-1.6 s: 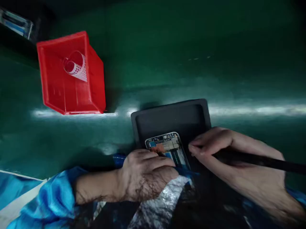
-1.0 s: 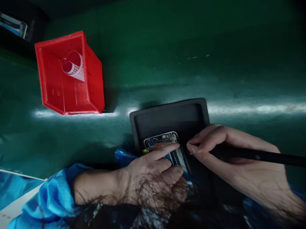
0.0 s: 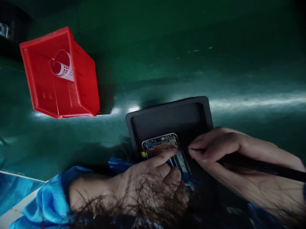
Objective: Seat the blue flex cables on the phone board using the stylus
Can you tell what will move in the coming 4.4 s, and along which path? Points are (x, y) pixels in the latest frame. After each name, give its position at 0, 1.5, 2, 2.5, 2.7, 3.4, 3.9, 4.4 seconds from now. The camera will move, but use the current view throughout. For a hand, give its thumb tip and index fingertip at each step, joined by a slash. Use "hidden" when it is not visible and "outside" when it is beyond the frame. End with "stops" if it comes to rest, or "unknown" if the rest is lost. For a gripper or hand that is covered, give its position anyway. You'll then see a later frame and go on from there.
black stylus: (253, 165) (253, 176) (256, 173) (287, 199) (278, 192) outside outside outside
white backing sheet: hidden hidden hidden (161, 214) (160, 214) (159, 207) (162, 209) (163, 210)
blue film strip: (120, 165) (120, 162) (120, 161) (185, 177) (184, 174) (183, 168) stops
left hand: (177, 193)/(177, 183) (177, 185)/(175, 183) (177, 183)/(176, 183) (174, 179)/(175, 179) (175, 177)/(174, 176) (175, 176)/(173, 173) (174, 175)/(175, 175) (175, 174)/(173, 172)
right hand: (193, 153)/(209, 167) (196, 161)/(208, 175) (193, 159)/(211, 173) (222, 175)/(243, 189) (205, 174)/(228, 189) (236, 214)/outside outside/(234, 224) outside/(236, 228)

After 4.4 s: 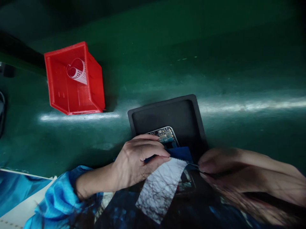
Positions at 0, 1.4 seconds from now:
black stylus: (258, 197) (217, 144)
blue film strip: (179, 154) (176, 161)
left hand: (170, 160)/(169, 159) (166, 162)/(167, 165)
right hand: (228, 195)/(218, 195) (176, 138)/(181, 142)

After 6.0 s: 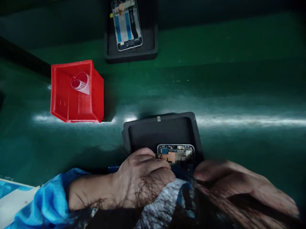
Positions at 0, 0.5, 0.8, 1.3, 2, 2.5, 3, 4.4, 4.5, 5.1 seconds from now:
black stylus: (256, 209) (246, 208) (247, 209) (259, 182) (264, 183) (268, 189) outside (270, 183) (266, 170) (262, 178)
left hand: (165, 179)/(173, 182) (165, 179)/(172, 180) (166, 178)/(172, 181) (171, 178)/(170, 179) (171, 177)/(173, 178) (172, 177)/(173, 178) (174, 178)/(173, 177) (173, 177)/(172, 178) (172, 177)/(172, 178) (169, 177)/(172, 178)

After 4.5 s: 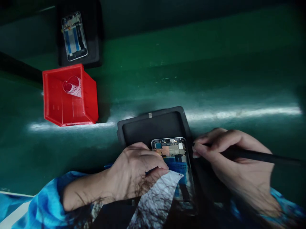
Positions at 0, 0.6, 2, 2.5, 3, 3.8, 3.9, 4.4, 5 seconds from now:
black stylus: (246, 154) (243, 161) (218, 204) hidden hidden (222, 186) (219, 184) (212, 179) (213, 178)
white backing sheet: (157, 200) (156, 200) outside (139, 206) (145, 198) (152, 203) stops
blue film strip: (175, 167) (175, 167) (172, 201) (166, 191) (165, 163) (173, 167) stops
black tray with phone frame and tape mark: (157, 151) (157, 151) (156, 155) (162, 95) (167, 40) stops
left hand: (166, 171)/(167, 171) (164, 171)/(166, 172) (162, 204)/(154, 195) (149, 192)/(146, 189) (155, 165)/(155, 164) (162, 177)/(164, 175) (162, 176)/(164, 174) (160, 173)/(166, 176) (160, 178)/(164, 174)
right hand: (197, 148)/(216, 157) (193, 149)/(205, 158) (196, 186)/(190, 166) unknown

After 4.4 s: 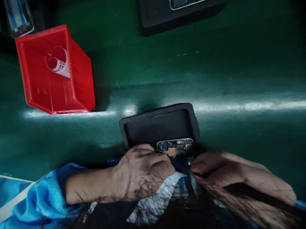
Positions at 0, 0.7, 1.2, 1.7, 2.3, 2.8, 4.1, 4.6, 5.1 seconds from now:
black stylus: (244, 191) (244, 190) (246, 196) (245, 198) (242, 200) (240, 201) hidden (256, 180) (268, 174)
blue film strip: (180, 164) (181, 165) (181, 165) (181, 165) (183, 171) (181, 170) stops
left hand: (165, 170)/(172, 174) (165, 176)/(170, 171) (172, 171)/(172, 172) (173, 170)/(170, 171) (172, 169)/(171, 174) (169, 169)/(169, 173) (166, 170)/(168, 171) (172, 170)/(169, 172) (171, 170)/(168, 170)
right hand: (229, 189)/(212, 191) (216, 183)/(214, 195) (216, 185)/(218, 201) (206, 183)/(214, 197) unknown

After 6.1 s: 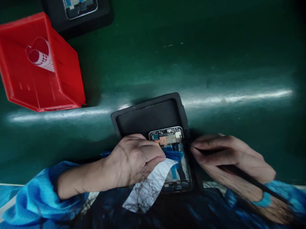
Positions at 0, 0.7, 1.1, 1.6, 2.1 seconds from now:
black stylus: (239, 172) (235, 187) (234, 186) (241, 178) (242, 149)
right hand: (198, 156)/(205, 166) (203, 180)/(203, 190) (204, 177)/(204, 187) (200, 165)/(210, 177) (192, 138)/(207, 148)

